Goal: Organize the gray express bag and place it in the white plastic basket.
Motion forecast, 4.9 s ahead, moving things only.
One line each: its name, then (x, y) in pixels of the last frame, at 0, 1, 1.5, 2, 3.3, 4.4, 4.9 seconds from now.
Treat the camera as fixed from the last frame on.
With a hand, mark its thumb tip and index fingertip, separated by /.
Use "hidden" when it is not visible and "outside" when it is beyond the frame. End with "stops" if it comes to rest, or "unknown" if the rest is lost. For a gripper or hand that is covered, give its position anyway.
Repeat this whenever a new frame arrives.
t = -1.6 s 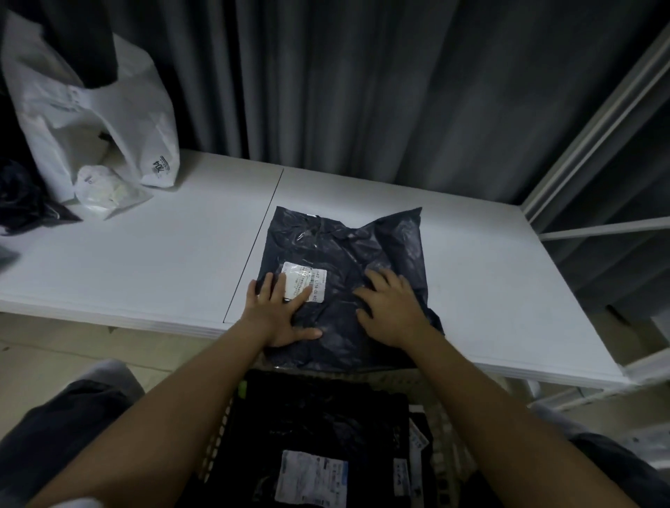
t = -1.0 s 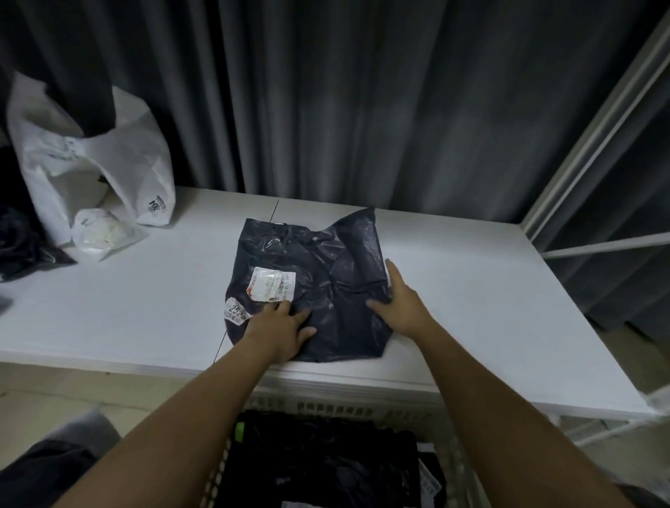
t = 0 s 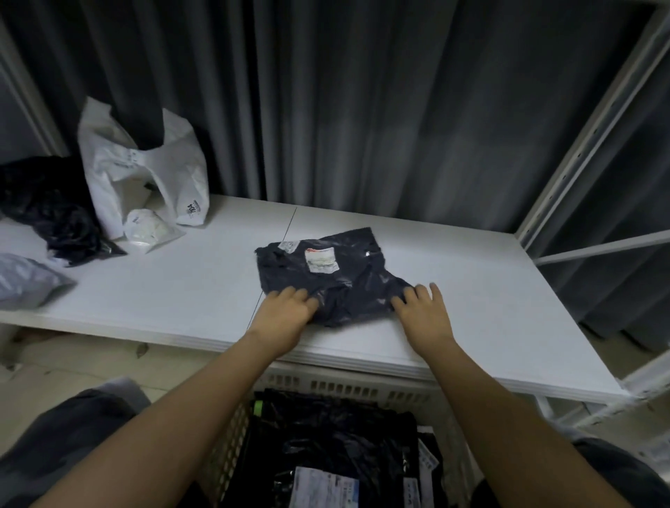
dark gray express bag: (333, 279) (342, 301) (342, 304) (338, 303) (361, 314) (324, 476) (320, 481)
left hand: (297, 312)/(312, 299) (331, 306)/(317, 287) (336, 335)/(314, 294) (349, 333)/(332, 290) (313, 303)/(293, 284) (241, 456)/(240, 454) (282, 484)/(284, 425)
right hand: (412, 319)/(397, 295) (362, 308)/(367, 304) (351, 325)/(372, 297) (343, 317)/(342, 290) (420, 318)/(443, 298) (411, 475)/(408, 455) outside/(354, 474)

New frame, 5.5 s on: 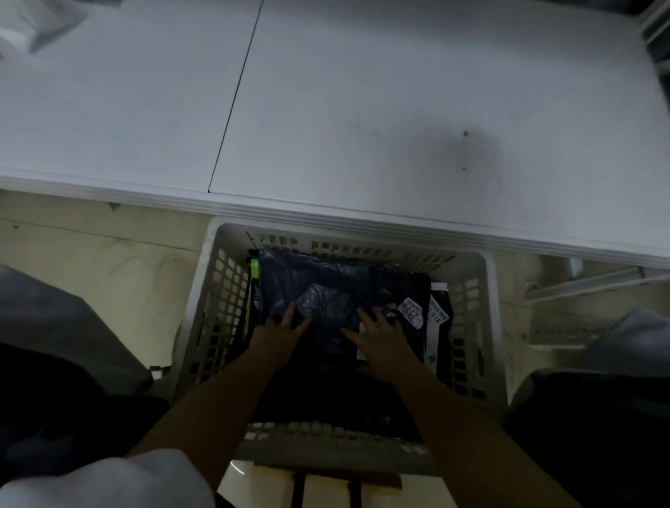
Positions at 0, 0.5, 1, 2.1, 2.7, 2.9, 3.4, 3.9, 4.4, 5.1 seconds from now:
dark gray express bag: (330, 335) (336, 318) stops
large white padded mailer: outside outside outside outside outside outside (436, 38) (430, 21) (389, 63) (371, 112)
left hand: (285, 349)/(310, 311) (282, 307)/(284, 301) (121, 185)/(121, 168) outside unknown
right hand: (357, 367)/(343, 324) (328, 312)/(340, 302) (168, 186)/(179, 189) outside outside outside outside outside outside (360, 125)/outside

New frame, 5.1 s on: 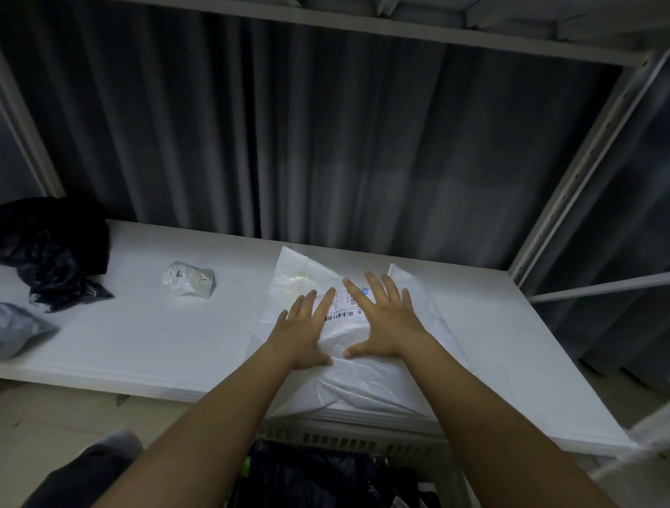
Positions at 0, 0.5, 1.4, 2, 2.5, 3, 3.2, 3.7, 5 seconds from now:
large white padded mailer: (348, 335) (349, 345) (350, 355) (350, 361) (371, 326) (397, 331) (404, 330) (403, 331) (382, 356)
left hand: (334, 359)/(330, 286) (356, 383)/(347, 306) (370, 381)/(342, 330) (347, 377)/(334, 324) (341, 335)/(334, 292) (348, 369)/(332, 327) (385, 394)/(370, 332) (281, 382)/(303, 365) (325, 365)/(316, 328)
right hand: (340, 348)/(347, 275) (354, 367)/(368, 296) (360, 365)/(368, 323) (378, 364)/(387, 328) (387, 312)/(395, 309) (386, 361)/(383, 346) (393, 367)/(384, 342) (437, 364)/(424, 356) (384, 384)/(394, 355)

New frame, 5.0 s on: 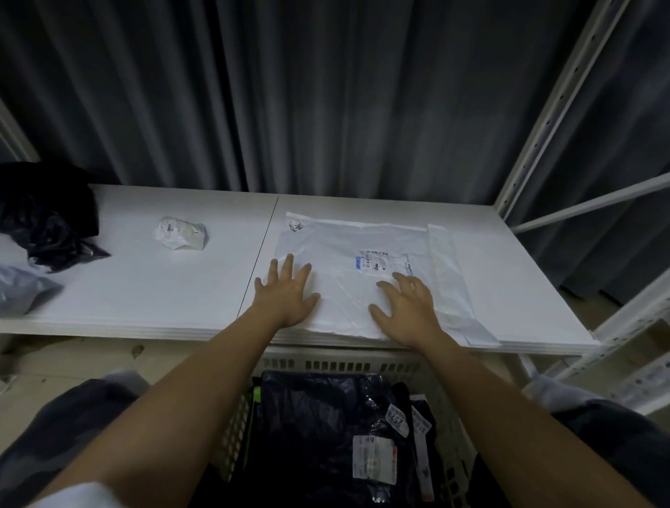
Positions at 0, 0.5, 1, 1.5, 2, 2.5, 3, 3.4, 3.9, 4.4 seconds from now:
large white padded mailer: (368, 281) (362, 281) (360, 281) (363, 282) (363, 282) (363, 282) (364, 285) (367, 315) (370, 333) (364, 325)
left hand: (317, 292)/(307, 262) (337, 278)/(323, 250) (336, 288)/(322, 261) (334, 288)/(321, 261) (333, 288)/(320, 263) (333, 288)/(320, 264) (334, 294)/(321, 270) (337, 324)/(315, 294) (340, 286)/(326, 258) (338, 282)/(326, 259)
right hand: (371, 304)/(380, 280) (344, 274)/(361, 250) (342, 280)/(356, 258) (345, 286)/(360, 262) (345, 288)/(358, 263) (344, 284)/(356, 265) (343, 292)/(356, 267) (350, 323)/(357, 292) (349, 289)/(360, 259) (343, 287)/(355, 259)

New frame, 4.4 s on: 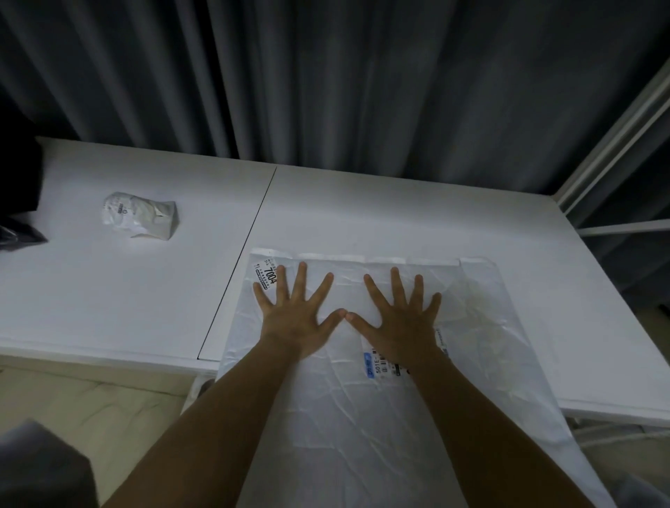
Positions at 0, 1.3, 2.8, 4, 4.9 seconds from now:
large white padded mailer: (377, 372) (381, 317) (379, 321) (375, 319) (375, 302)
left hand: (345, 308)/(330, 269) (355, 267)/(340, 240) (349, 302)/(317, 262) (356, 271)/(327, 231) (357, 257)/(321, 217)
right hand: (351, 317)/(370, 271) (395, 286)/(421, 252) (407, 317)/(432, 279) (385, 273)/(412, 240) (368, 284)/(394, 245)

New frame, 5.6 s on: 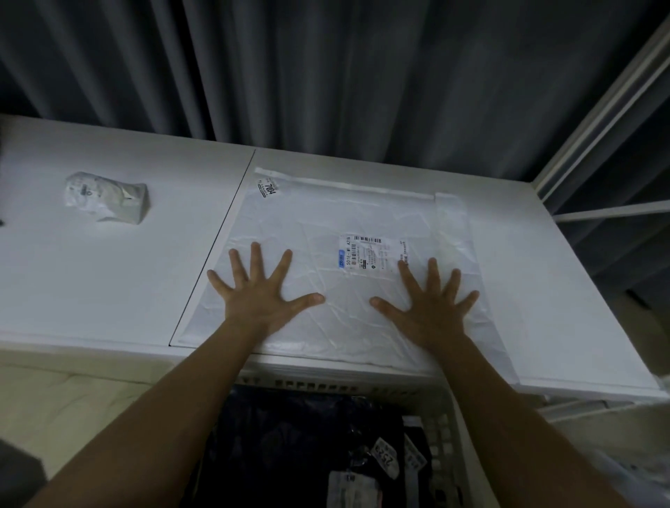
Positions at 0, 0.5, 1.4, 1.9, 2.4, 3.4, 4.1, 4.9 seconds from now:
large white padded mailer: (351, 272) (350, 274) (339, 382) (326, 444) (316, 481) (311, 495) (320, 463) (320, 463)
left hand: (322, 294)/(288, 247) (318, 290)/(288, 250) (204, 380)/(188, 331) outside/(170, 441) (191, 505)/(195, 472) outside/(273, 445) (249, 452)/(248, 448) (44, 254)/(31, 233)
right hand: (375, 300)/(403, 260) (377, 297)/(403, 263) (422, 436)/(482, 386) outside/(459, 472) outside/(417, 488) outside/(337, 454) (318, 454)/(331, 455) (81, 263)/(114, 268)

